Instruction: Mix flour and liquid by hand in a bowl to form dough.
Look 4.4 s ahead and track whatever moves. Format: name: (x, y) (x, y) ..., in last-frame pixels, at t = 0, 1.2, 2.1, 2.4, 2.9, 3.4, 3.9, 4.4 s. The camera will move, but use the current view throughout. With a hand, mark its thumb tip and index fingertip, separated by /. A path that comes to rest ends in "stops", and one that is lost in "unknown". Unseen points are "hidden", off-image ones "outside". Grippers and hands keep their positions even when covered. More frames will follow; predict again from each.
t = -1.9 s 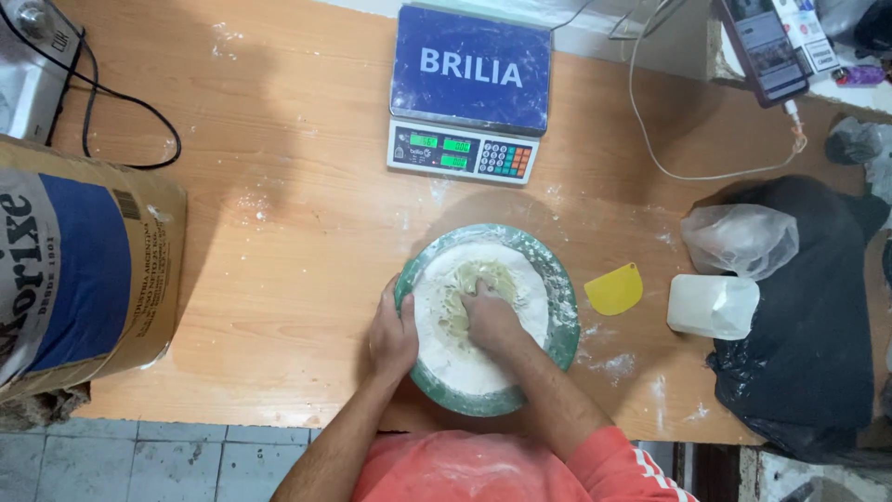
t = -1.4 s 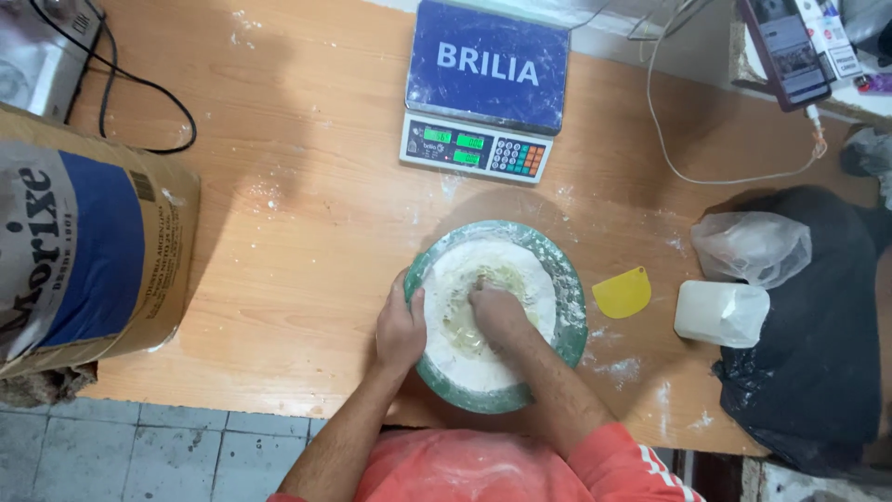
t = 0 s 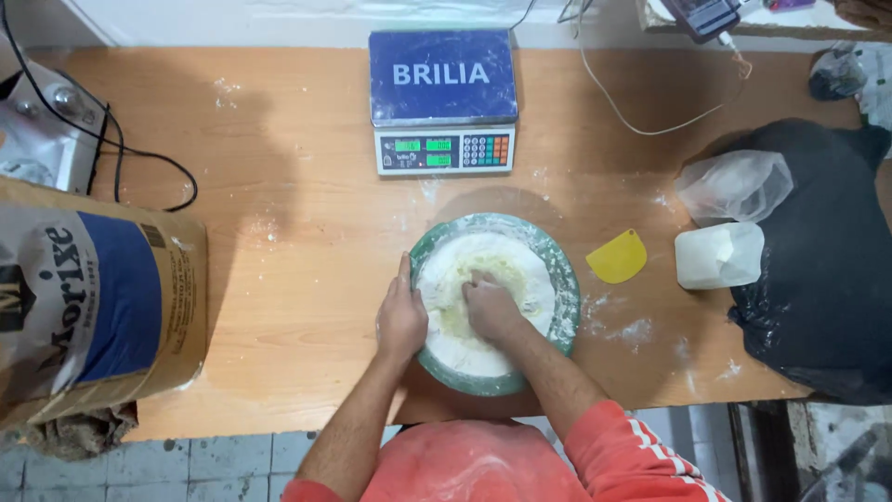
left hand: (418, 295)/(402, 253) (418, 296)/(415, 255) (423, 307)/(416, 263) (422, 304)/(423, 256) (421, 299)/(423, 253) (423, 297)/(429, 253) (421, 294)/(434, 248) (421, 293)/(435, 248)
right hand: (472, 301)/(470, 292) (482, 315)/(467, 303) (487, 311)/(478, 297) (489, 316)/(489, 310) (491, 321)/(470, 300) (481, 321)/(475, 310) (484, 313)/(476, 301) (494, 327)/(475, 314)

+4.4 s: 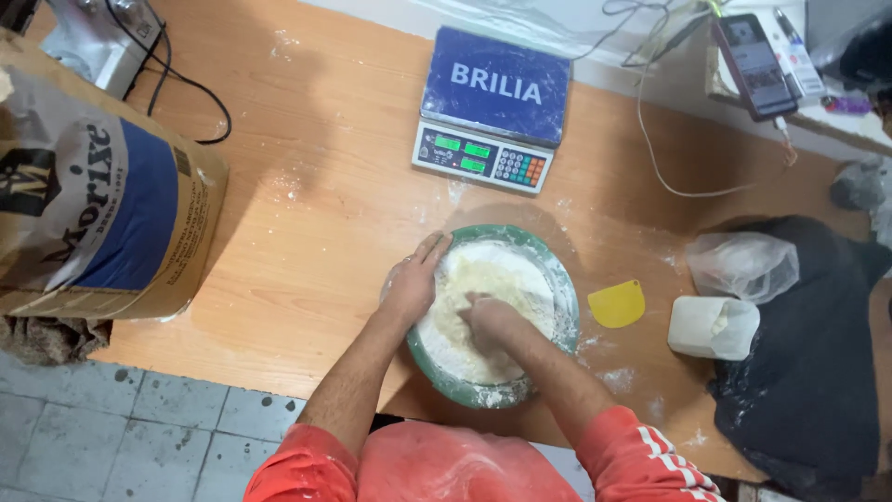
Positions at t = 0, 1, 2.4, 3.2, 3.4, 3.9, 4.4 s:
left hand: (421, 276)/(447, 237) (427, 277)/(450, 236) (425, 270)/(463, 232) (420, 312)/(402, 286) (426, 297)/(415, 271) (439, 277)/(438, 247) (427, 315)/(409, 281)
right hand: (479, 329)/(464, 313) (483, 336)/(465, 309) (494, 351)/(468, 317) (489, 331)/(479, 324) (491, 337)/(470, 318) (487, 333)/(470, 317) (488, 331)/(479, 322)

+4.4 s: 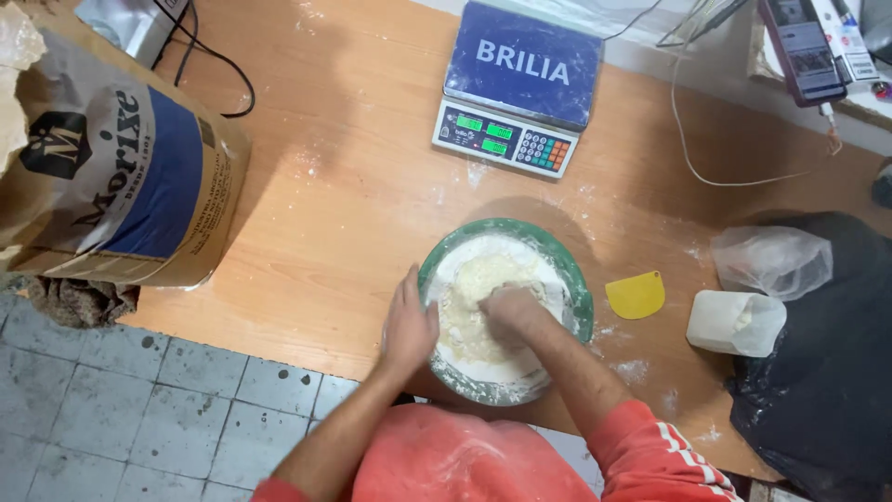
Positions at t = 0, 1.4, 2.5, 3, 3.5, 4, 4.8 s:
left hand: (434, 303)/(416, 268) (430, 310)/(408, 273) (422, 302)/(410, 256) (423, 284)/(422, 237) (424, 276)/(438, 227) stops

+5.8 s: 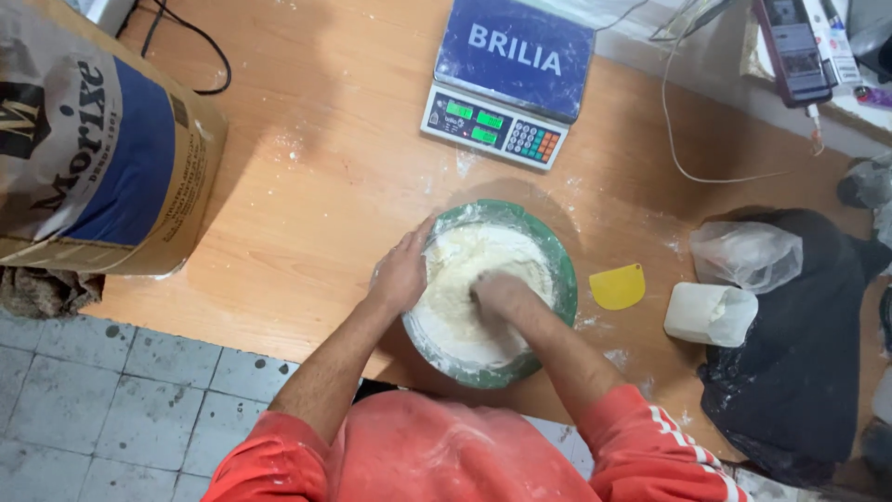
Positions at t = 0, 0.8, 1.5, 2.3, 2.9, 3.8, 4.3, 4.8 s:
right hand: (487, 315)/(474, 292) (469, 291)/(473, 278) (458, 297)/(444, 283) (479, 295)/(479, 290) (463, 287)/(477, 278) (458, 278)/(464, 280) (458, 278)/(462, 266) (457, 269)/(461, 257)

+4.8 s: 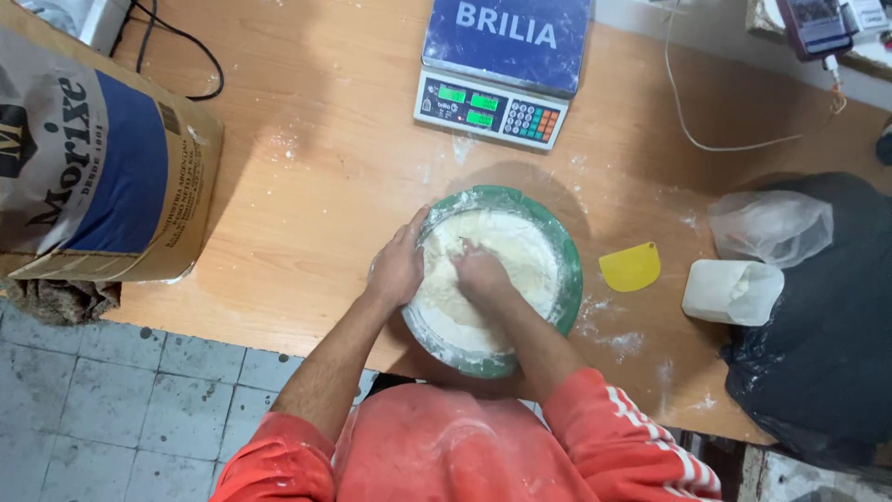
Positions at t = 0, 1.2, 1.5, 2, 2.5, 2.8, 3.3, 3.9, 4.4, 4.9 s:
left hand: (419, 252)/(423, 205) (409, 288)/(379, 255) (420, 251)/(407, 211) (424, 290)/(394, 256) (422, 290)/(395, 250) stops
right hand: (453, 264)/(458, 252) (467, 293)/(469, 295) (452, 297)/(456, 293) (455, 300)/(458, 281) (476, 288)/(479, 285) (490, 284)/(489, 283) (467, 278)/(468, 279) (487, 285)/(477, 268) (480, 288)/(490, 287) (481, 270)/(483, 272)

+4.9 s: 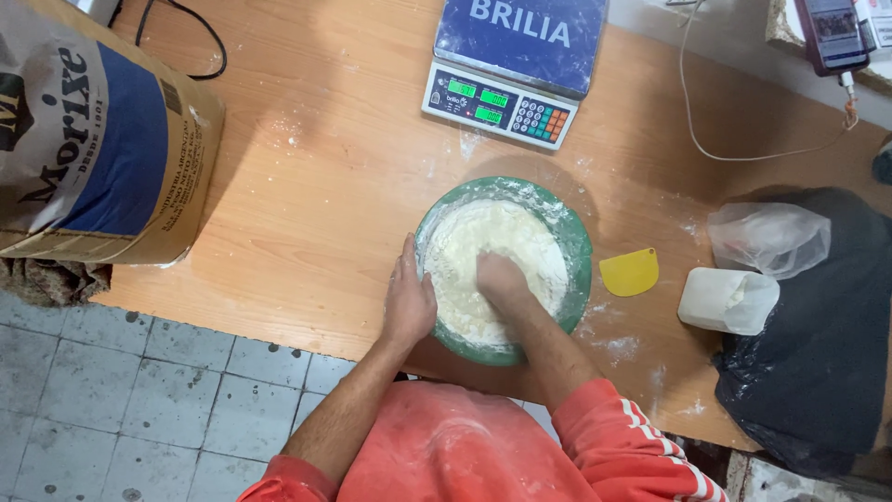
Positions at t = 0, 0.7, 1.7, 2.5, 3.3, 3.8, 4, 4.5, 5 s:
left hand: (428, 277)/(405, 235) (428, 276)/(405, 234) (428, 276)/(406, 234) (430, 281)/(407, 238) (427, 280)/(404, 237) (427, 279)/(405, 237) (425, 268)/(414, 220) (430, 254)/(431, 206) (430, 255)/(432, 208)
right hand: (483, 265)/(485, 268) (494, 272)/(498, 281) (488, 286)/(487, 280) (485, 278)/(485, 275) (486, 285)/(485, 278) (481, 280)/(478, 270) (499, 304)/(494, 292) (483, 284)/(483, 274) (481, 285)/(484, 279)

